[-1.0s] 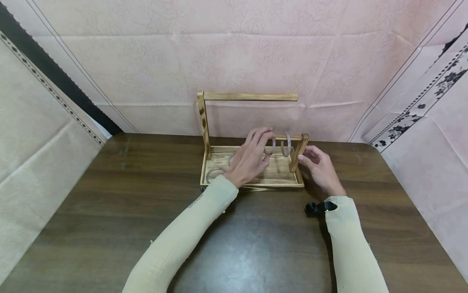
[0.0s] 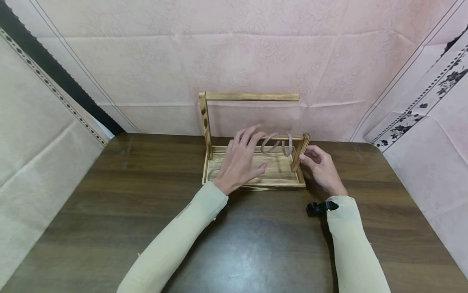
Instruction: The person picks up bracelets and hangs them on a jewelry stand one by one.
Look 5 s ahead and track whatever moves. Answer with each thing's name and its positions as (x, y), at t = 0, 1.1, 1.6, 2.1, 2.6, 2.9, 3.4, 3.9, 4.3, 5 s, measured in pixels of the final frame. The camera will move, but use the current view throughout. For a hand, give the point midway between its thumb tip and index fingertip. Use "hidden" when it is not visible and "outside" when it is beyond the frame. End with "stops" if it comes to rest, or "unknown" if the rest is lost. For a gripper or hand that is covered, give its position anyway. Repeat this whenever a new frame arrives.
left hand: (264, 149) (213, 135) (202, 131) (208, 136) stops
right hand: (298, 152) (298, 152) (298, 153) (298, 153) (298, 154) (299, 153) (297, 151) (299, 162) (296, 169) (260, 181)

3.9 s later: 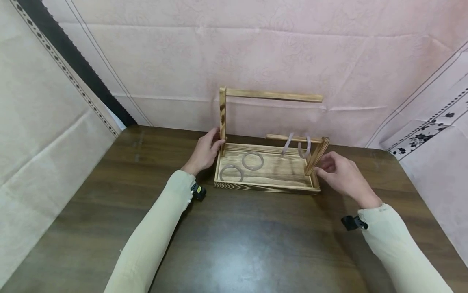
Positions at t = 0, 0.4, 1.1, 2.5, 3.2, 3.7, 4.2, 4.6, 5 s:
right hand: (317, 165) (313, 173) (277, 183) (244, 173) (244, 169) (246, 167) (244, 172) stops

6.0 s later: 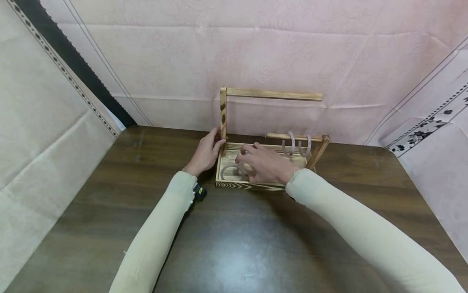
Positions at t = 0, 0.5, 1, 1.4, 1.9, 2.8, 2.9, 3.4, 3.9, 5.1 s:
translucent pale pink bangle: (246, 164) (245, 164) (248, 164) (251, 162) (259, 154) (278, 141) (280, 140) (289, 133) (297, 125) (317, 114)
right hand: (241, 172) (241, 173) (243, 170) (244, 168) (251, 160) (270, 145) (272, 144) (281, 134) (289, 128) (309, 116)

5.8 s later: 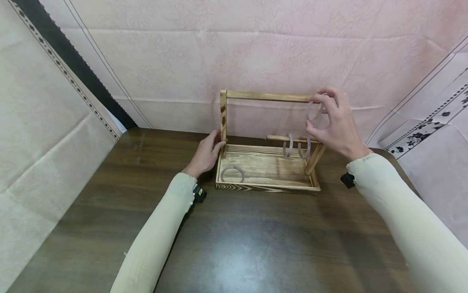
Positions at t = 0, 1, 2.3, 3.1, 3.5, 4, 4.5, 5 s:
translucent pale pink bangle: (316, 112) (306, 108) (289, 108) (278, 107) (270, 107) (261, 107) (253, 106) (246, 105)
right hand: (307, 111) (299, 108) (282, 107) (270, 107) (262, 107) (255, 106) (247, 106) (239, 106)

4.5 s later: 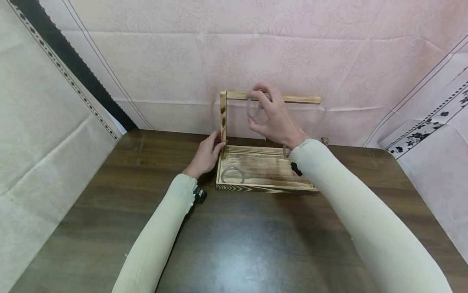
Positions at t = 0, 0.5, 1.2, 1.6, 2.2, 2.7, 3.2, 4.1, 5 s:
translucent pale pink bangle: (253, 107) (246, 106) (241, 106) (238, 105) stops
right hand: (247, 107) (239, 107) (234, 107) (233, 107) (237, 107) (245, 112) (240, 137) (229, 174) (227, 177)

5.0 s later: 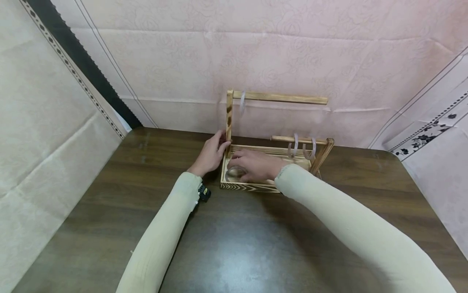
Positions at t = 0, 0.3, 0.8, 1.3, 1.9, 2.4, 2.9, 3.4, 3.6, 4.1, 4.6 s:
translucent pale pink bangle: (236, 174) (236, 173) (235, 171) (235, 170) (239, 168) (241, 167) (243, 165) (244, 164) (246, 162) (250, 159) (257, 154)
right hand: (232, 176) (229, 176) (231, 176) (231, 175) (233, 175) (236, 170) (237, 170) (237, 169) (239, 167) (241, 166) (247, 161)

